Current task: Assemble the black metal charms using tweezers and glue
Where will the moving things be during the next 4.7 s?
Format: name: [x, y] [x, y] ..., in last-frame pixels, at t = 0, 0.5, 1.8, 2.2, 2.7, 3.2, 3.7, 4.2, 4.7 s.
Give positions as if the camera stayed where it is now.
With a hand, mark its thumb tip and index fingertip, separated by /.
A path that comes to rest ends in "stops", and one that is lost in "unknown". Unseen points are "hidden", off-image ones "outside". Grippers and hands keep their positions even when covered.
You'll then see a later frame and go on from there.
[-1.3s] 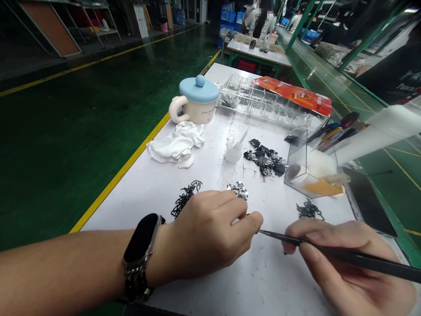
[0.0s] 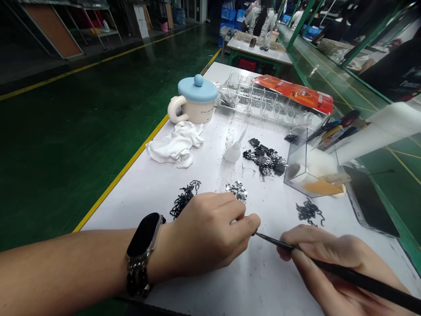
black tweezers: [335, 270] [337, 271] [357, 247] [272, 215] stops
translucent glue bottle: [234, 151] [234, 151] [234, 151] [234, 151] [234, 151] [234, 151] [234, 151] [318, 161] [364, 238]
black metal charm: hidden hidden [253, 221] [262, 222] [267, 235] [263, 235] [261, 245] [260, 243] [262, 247]
left hand: [245, 226]/[250, 229] [247, 227]/[250, 227] [252, 227]/[261, 223] [267, 232]/[265, 219] [272, 241]/[272, 235] [259, 236]/[268, 233] [258, 246]/[263, 244] [257, 244]/[260, 245] [259, 248]/[264, 248]
right hand: [299, 251]/[301, 257] [295, 255]/[307, 267] [321, 235]/[338, 228] [284, 211]/[267, 202] [271, 243]/[270, 229] [265, 240]/[265, 228] [242, 179]/[250, 155] [340, 153]/[320, 168] [357, 235]/[347, 235]

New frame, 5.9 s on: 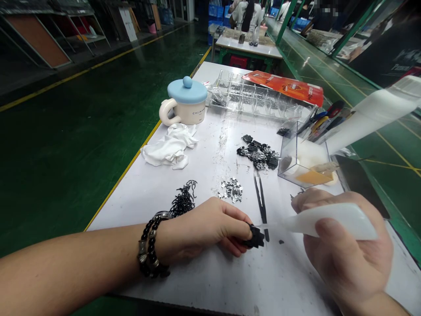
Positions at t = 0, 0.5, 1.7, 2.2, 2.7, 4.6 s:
translucent glue bottle: [330, 221] [345, 231] [227, 156] stops
thin metal stick: hidden hidden hidden [349, 184] [311, 204] hidden
right hand: [320, 219]/[313, 214] [344, 232]/[323, 225] [228, 164]/[237, 146] [358, 157]/[376, 147] [345, 191]/[377, 181] unknown

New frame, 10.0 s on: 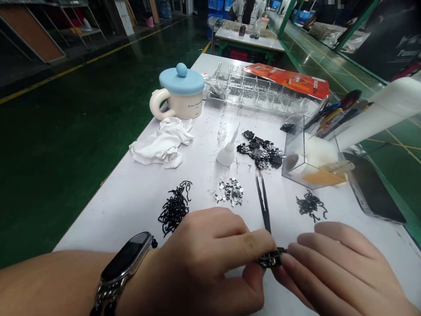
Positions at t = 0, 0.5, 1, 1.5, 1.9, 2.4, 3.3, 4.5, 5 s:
black metal charm: [270, 257] [264, 247] [265, 248] [265, 246] [266, 250] [264, 247] [273, 227] hidden hidden
left hand: [252, 258]/[275, 256] [252, 258]/[264, 258] [270, 253]/[271, 247] [268, 247]/[267, 243] [265, 255]/[270, 259] [269, 253]/[268, 254] [269, 226]/[270, 250] [266, 256]/[264, 250] [263, 234]/[257, 217]
right hand: [287, 262]/[280, 268] [270, 253]/[275, 260] [272, 253]/[273, 233] [271, 253]/[274, 233] [268, 260]/[271, 238] [269, 257]/[271, 238] [277, 227]/[273, 226] [379, 194]/[383, 187] [276, 172]/[277, 172]

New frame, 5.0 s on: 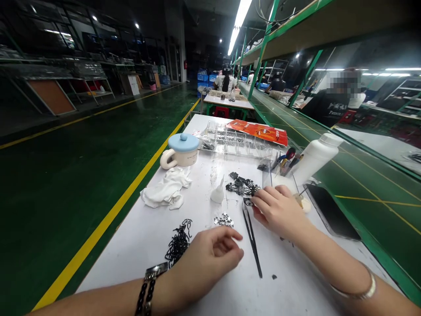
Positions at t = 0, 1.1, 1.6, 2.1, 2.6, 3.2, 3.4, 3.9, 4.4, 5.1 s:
translucent glue bottle: [218, 193] [307, 211] [308, 248] [305, 248] [309, 247] [306, 246] [306, 246] [320, 236] [221, 188] [213, 188]
black metal charm: [249, 201] [242, 250] [247, 260] [248, 260] [247, 260] [248, 260] [248, 260] [247, 258] [249, 276] [252, 296]
left hand: [246, 250]/[243, 241] [244, 263]/[243, 242] [250, 276]/[248, 253] [250, 276]/[248, 254] [250, 275]/[248, 253] [249, 277]/[249, 254] [250, 276]/[249, 254] [250, 275]/[249, 253] [250, 293]/[254, 272] [252, 315]/[261, 293]
right hand: [254, 206]/[256, 205] [310, 206]/[302, 212] [304, 247]/[302, 246] [302, 250]/[298, 245] [304, 246]/[302, 245] [304, 246]/[299, 245] [306, 248]/[301, 247] [326, 232]/[315, 232] [221, 196]/[226, 183] [236, 223]/[235, 226]

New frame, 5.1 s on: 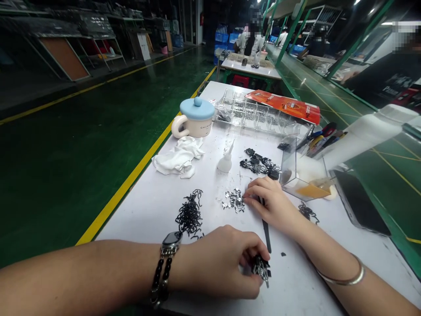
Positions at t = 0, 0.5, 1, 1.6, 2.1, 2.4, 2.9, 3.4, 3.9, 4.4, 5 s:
black metal charm: [261, 268] [262, 231] [256, 208] [259, 216] [258, 215] [260, 220] [258, 218] [253, 210] [253, 211] [253, 210] [256, 215]
tiny silver charm piece: hidden [265, 188] [267, 199] [264, 195] [264, 195] [267, 196] [272, 199] [279, 202] [260, 213] hidden hidden
left hand: [260, 285]/[271, 267] [268, 248]/[266, 223] [255, 216]/[262, 198] [259, 228]/[264, 204] [259, 229]/[263, 205] [261, 233]/[264, 209] [262, 232]/[261, 209] [255, 223]/[265, 200] [258, 226]/[252, 197] [257, 224]/[254, 203] [259, 232]/[257, 209]
right hand: [248, 198]/[247, 202] [270, 194]/[268, 193] [275, 204]/[273, 201] [265, 198]/[267, 196] [266, 202]/[267, 199] [262, 199]/[262, 199] [265, 207]/[256, 203] [276, 203]/[277, 199] [262, 219]/[261, 211] [263, 212]/[261, 212] [270, 215]/[266, 215]

